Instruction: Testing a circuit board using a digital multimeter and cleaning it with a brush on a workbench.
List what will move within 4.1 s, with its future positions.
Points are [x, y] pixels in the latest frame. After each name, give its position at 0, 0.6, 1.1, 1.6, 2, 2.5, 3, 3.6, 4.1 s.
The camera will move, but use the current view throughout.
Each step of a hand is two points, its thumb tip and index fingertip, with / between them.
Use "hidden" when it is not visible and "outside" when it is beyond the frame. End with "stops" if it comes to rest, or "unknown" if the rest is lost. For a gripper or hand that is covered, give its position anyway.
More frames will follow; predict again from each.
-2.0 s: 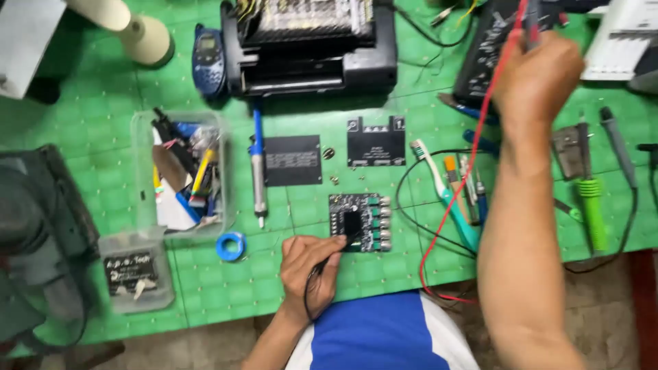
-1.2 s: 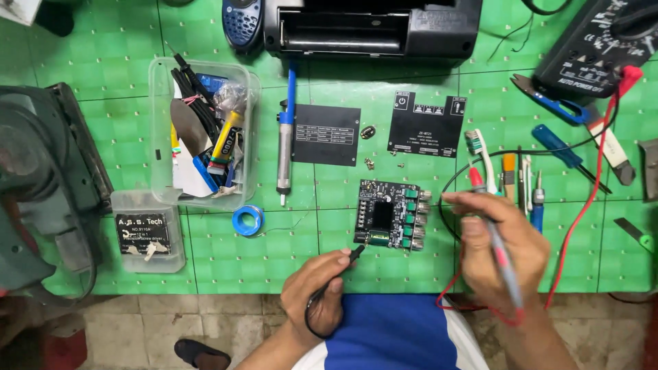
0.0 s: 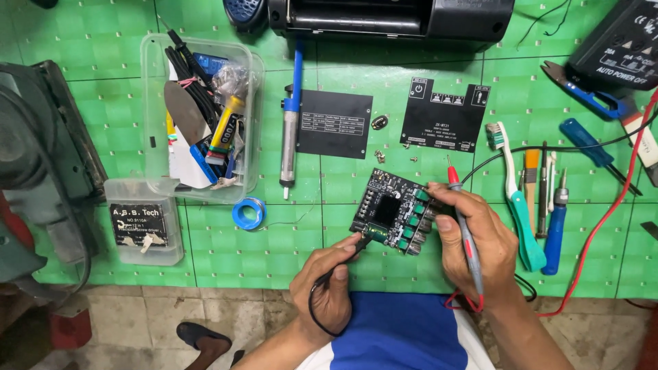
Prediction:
black circuit board with knobs: [394, 212] [390, 209] [384, 217] [385, 220] [385, 220] [384, 224] [384, 215] [389, 214] [390, 209]
red and gray multimeter probe: [466, 234] [467, 246] [458, 275] [463, 275] [488, 268] [455, 235] [464, 258] [466, 284] [429, 296]
black multimeter probe: [349, 256] [337, 248] [337, 224] [330, 244] [338, 270] [338, 279] [325, 248] [333, 261] [345, 276]
left hand: [339, 268]/[351, 252] [334, 254]/[346, 240] [338, 225]/[350, 209] [321, 255]/[334, 239] [343, 278]/[351, 257] [332, 288]/[344, 270] [331, 243]/[345, 233] [345, 257]/[353, 238] [358, 274]/[358, 256]
right hand: [443, 215]/[439, 192] [444, 227]/[443, 204] [437, 259]/[434, 238] [443, 257]/[438, 236] [459, 250]/[458, 225] [430, 219]/[424, 193] [445, 237]/[436, 214] [446, 264]/[449, 238] [409, 272]/[419, 255]

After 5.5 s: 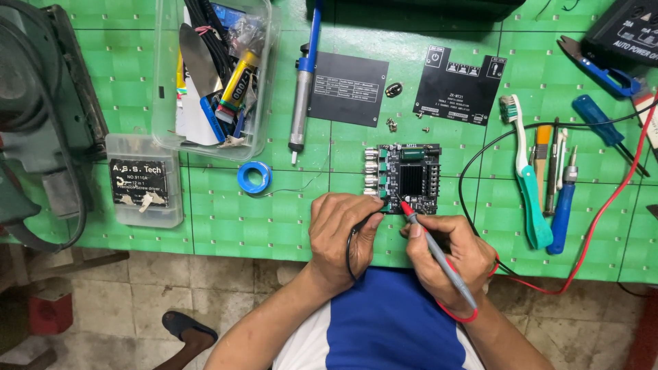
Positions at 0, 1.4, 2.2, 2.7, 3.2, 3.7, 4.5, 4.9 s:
black multimeter probe: [363, 223] [360, 223] [363, 226] [369, 227] [374, 235] [374, 234] stops
left hand: [377, 215]/[379, 206] [374, 215]/[377, 205] [379, 216]/[381, 207] [385, 218]/[385, 208] [393, 221]/[390, 210] [389, 221]/[391, 212] stops

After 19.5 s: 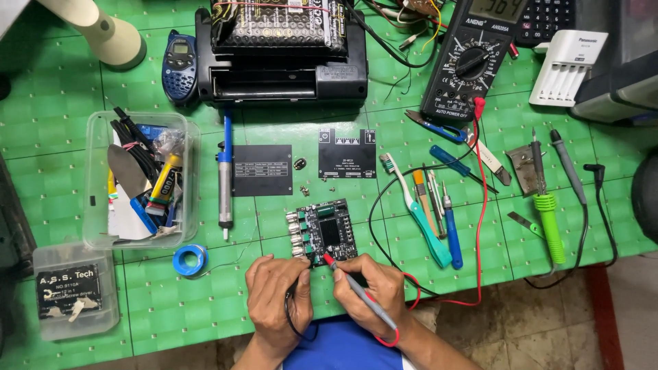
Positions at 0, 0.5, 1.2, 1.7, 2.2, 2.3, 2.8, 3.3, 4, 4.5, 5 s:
red and gray multimeter probe: [360, 291] [361, 292] [360, 291] [363, 291] [372, 294] [372, 294] [374, 297] [376, 301] [374, 301] [375, 302] [387, 304]
right hand: [337, 273]/[341, 268] [336, 273]/[341, 269] [338, 274]/[341, 268] [340, 272]/[343, 266] [349, 270]/[352, 268] [349, 271]/[352, 268] [350, 274]/[355, 271] [352, 279]/[355, 276] [348, 280]/[357, 277] [351, 280]/[358, 277] [364, 281]/[371, 279]

